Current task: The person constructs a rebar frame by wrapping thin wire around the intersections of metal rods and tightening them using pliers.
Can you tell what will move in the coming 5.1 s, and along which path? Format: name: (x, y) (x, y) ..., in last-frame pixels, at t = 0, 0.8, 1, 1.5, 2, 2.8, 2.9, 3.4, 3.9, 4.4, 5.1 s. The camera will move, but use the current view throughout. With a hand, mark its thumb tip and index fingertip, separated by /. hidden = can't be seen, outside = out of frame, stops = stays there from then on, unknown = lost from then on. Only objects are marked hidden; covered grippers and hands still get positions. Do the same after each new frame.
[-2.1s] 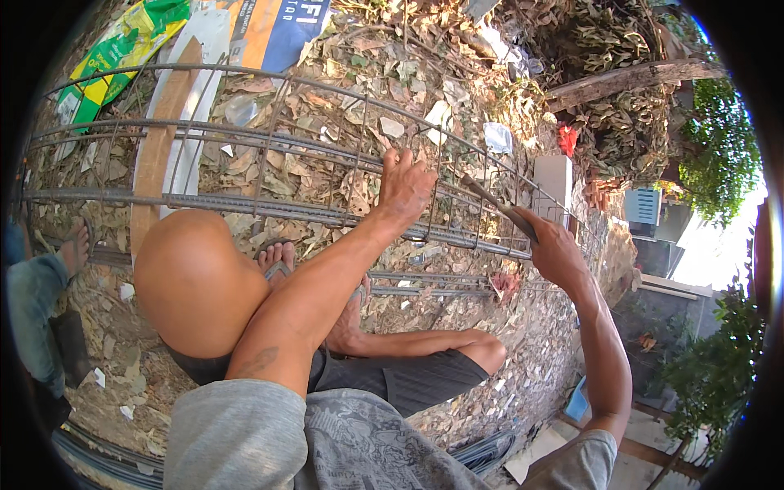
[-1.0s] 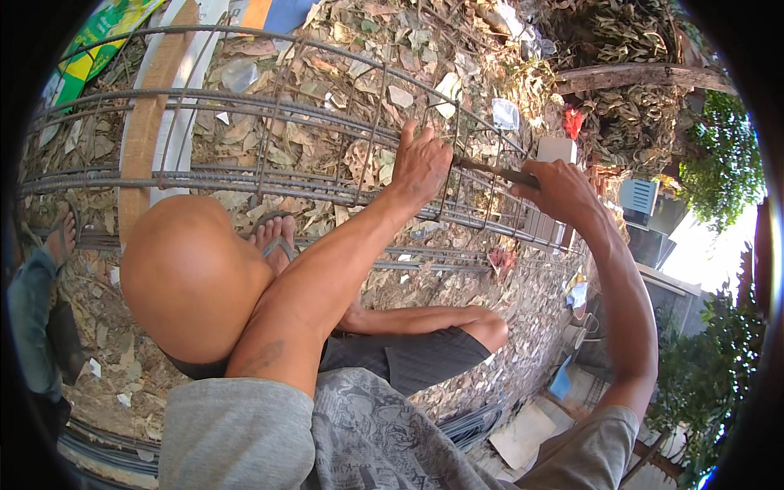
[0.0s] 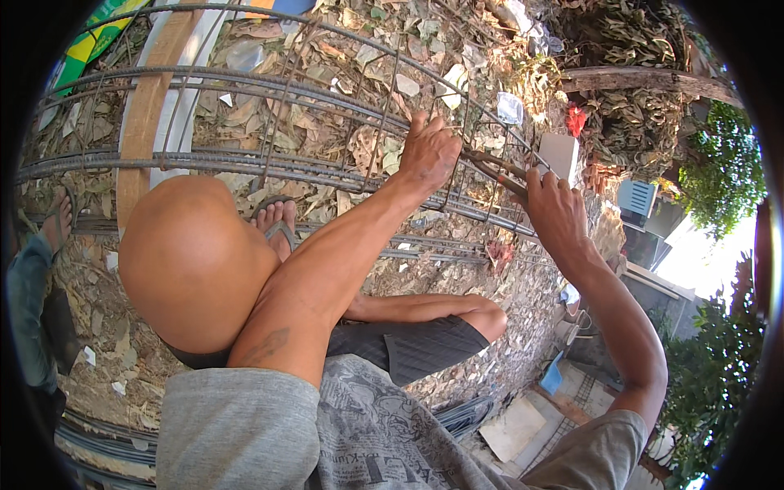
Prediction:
metal pliers: (495, 169) (502, 182) (498, 162) (500, 180) (496, 160) (497, 159) (495, 167) (499, 184) (474, 236) (469, 204) (442, 204)
left hand: (447, 143)/(446, 156) (446, 138)/(444, 155) (447, 141)/(446, 155) (446, 142)/(447, 153) (447, 139)/(447, 151) (447, 141)/(446, 153) (446, 142)/(447, 154) (464, 178)/(464, 154) (502, 86)/(490, 88) (430, 92)/(420, 99) (366, 285)/(360, 273)
right hand: (528, 186)/(538, 164) (521, 221)/(518, 189) (527, 188)/(535, 158) (513, 216)/(519, 204) (524, 190)/(535, 168) (535, 174)/(542, 162) (522, 191)/(534, 191) (512, 200)/(503, 205) (475, 277)/(464, 244) (477, 196)/(478, 189) (384, 283)/(382, 277)

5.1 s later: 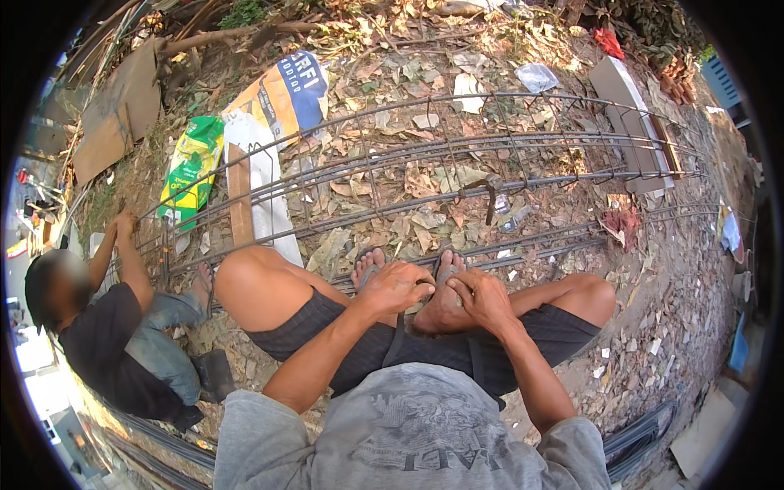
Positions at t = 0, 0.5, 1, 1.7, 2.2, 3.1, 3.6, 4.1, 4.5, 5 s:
left hand: (434, 291)/(432, 283) (398, 210)/(393, 193) (349, 110)/(350, 107) (369, 111)/(361, 112) (364, 110)/(355, 114) (368, 121)/(376, 119) stops
right hand: (452, 284)/(453, 281) (431, 285)/(436, 277) (378, 224)/(387, 217) (389, 224)/(393, 219) (388, 223)/(393, 216) (434, 97)/(421, 99) (384, 91)/(386, 101) (378, 92)/(381, 104) (387, 138)/(382, 122) (381, 117)/(382, 110)

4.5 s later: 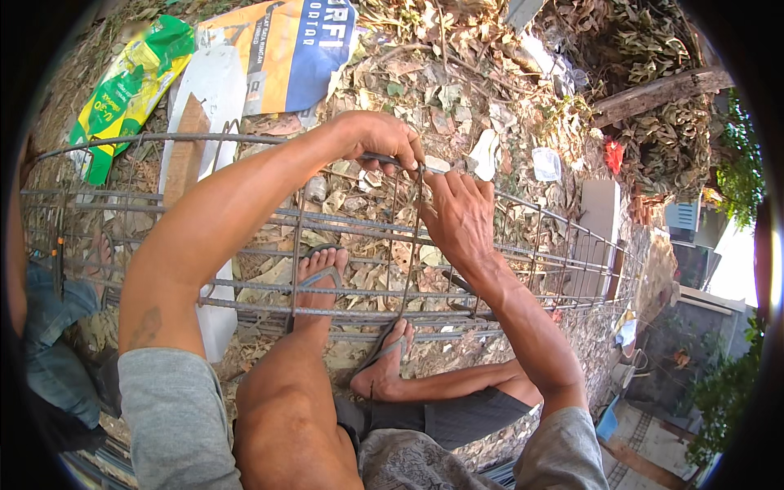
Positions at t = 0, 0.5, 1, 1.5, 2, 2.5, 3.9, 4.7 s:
left hand: (412, 169)/(418, 164) (415, 165)/(415, 168) (420, 161)/(415, 168) (419, 159)/(412, 176) (422, 163)/(407, 176) (409, 180)/(412, 159) (408, 171)/(403, 171) (412, 171)/(413, 162)
right hand: (421, 202)/(430, 183) (432, 175)/(435, 164) (435, 160)/(433, 156) (437, 140)/(439, 139) (415, 193)/(416, 195) (402, 215)/(405, 212) (405, 148)/(411, 145) (434, 166)/(437, 147)

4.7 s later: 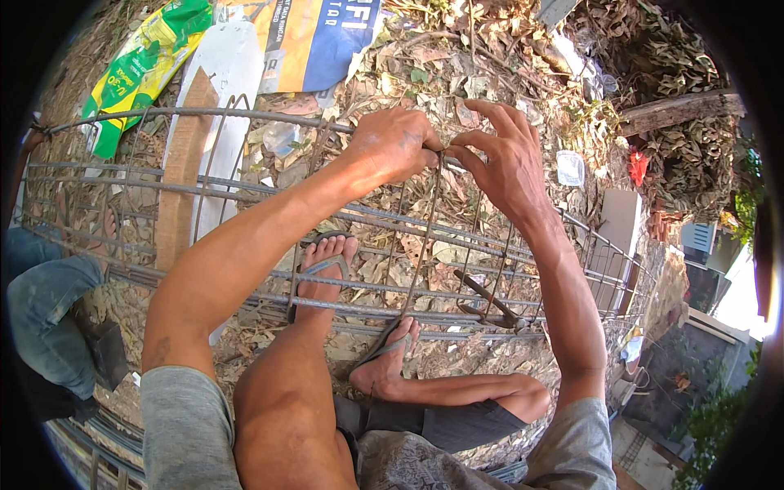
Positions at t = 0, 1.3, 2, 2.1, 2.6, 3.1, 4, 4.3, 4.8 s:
metal pliers: (488, 303) (501, 309) (548, 195) (525, 150) (484, 139) (478, 143) (493, 144) (488, 151) (492, 145)
left hand: (433, 161)/(434, 151) (431, 161)/(427, 148) (430, 159)/(436, 146) (431, 159)/(437, 148) (435, 157)/(441, 152) (442, 163)/(429, 159) (451, 191)/(437, 155) stops
right hand: (456, 157)/(462, 137) (508, 325)/(513, 316) (555, 213)/(547, 200) (568, 166)/(545, 146) (552, 130)/(509, 119) (532, 146)/(532, 135) (519, 132)/(571, 168) (538, 181)/(567, 180) (547, 165)/(565, 150)

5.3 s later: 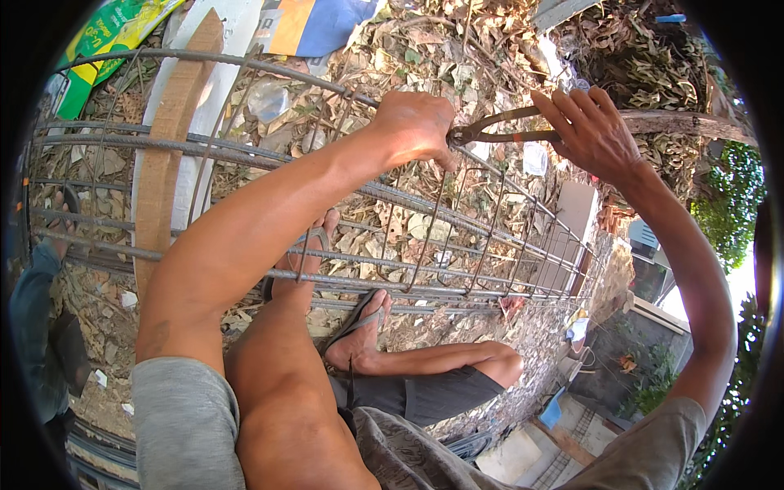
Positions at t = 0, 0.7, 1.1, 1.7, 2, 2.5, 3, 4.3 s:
metal pliers: (505, 126) (497, 136) (501, 131) (503, 136) (505, 150) (509, 233) (471, 367) (498, 287)
left hand: (451, 170)/(426, 139) (447, 171)/(430, 137) (447, 173)/(429, 141) (450, 173)/(423, 139) (451, 174)/(428, 141) (448, 175)/(442, 130) (465, 132)/(456, 119) (553, 161)/(579, 92)
right hand: (554, 130)/(542, 102) (554, 152)/(545, 117) (543, 146)/(554, 129) (557, 150)/(547, 119) (542, 168)/(547, 170) (533, 263)/(512, 244) (477, 387)/(454, 377) (505, 291)/(502, 284)

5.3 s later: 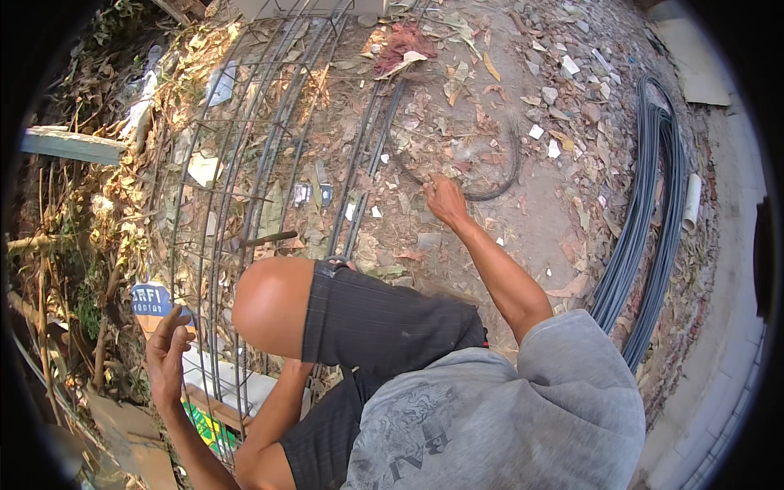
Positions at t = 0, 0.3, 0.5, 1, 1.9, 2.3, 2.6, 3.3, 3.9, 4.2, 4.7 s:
curved bundle of thin tie wire: (472, 196) (465, 213) (463, 233) (457, 250) (458, 253) (458, 252) (461, 253) (448, 244) (431, 229) (430, 212) (518, 240)
left hand: (180, 326)/(177, 306) (253, 243)/(261, 229) (328, 207)/(328, 204) (359, 207)/(351, 206) (363, 206)/(357, 193) (371, 211)/(366, 209) (375, 211)/(373, 216) (319, 190)/(331, 193) (182, 105)/(194, 104) (140, 91)/(151, 87) unknown
right hand: (425, 185)/(428, 178) (401, 193)/(411, 196) (403, 213)/(409, 216) (397, 237)/(400, 236) (400, 244)/(402, 243) (402, 249)/(402, 244) (406, 249)/(405, 245) (394, 240)/(402, 238) (422, 236)/(430, 234) (425, 219)/(432, 218) (483, 225)/(488, 223)

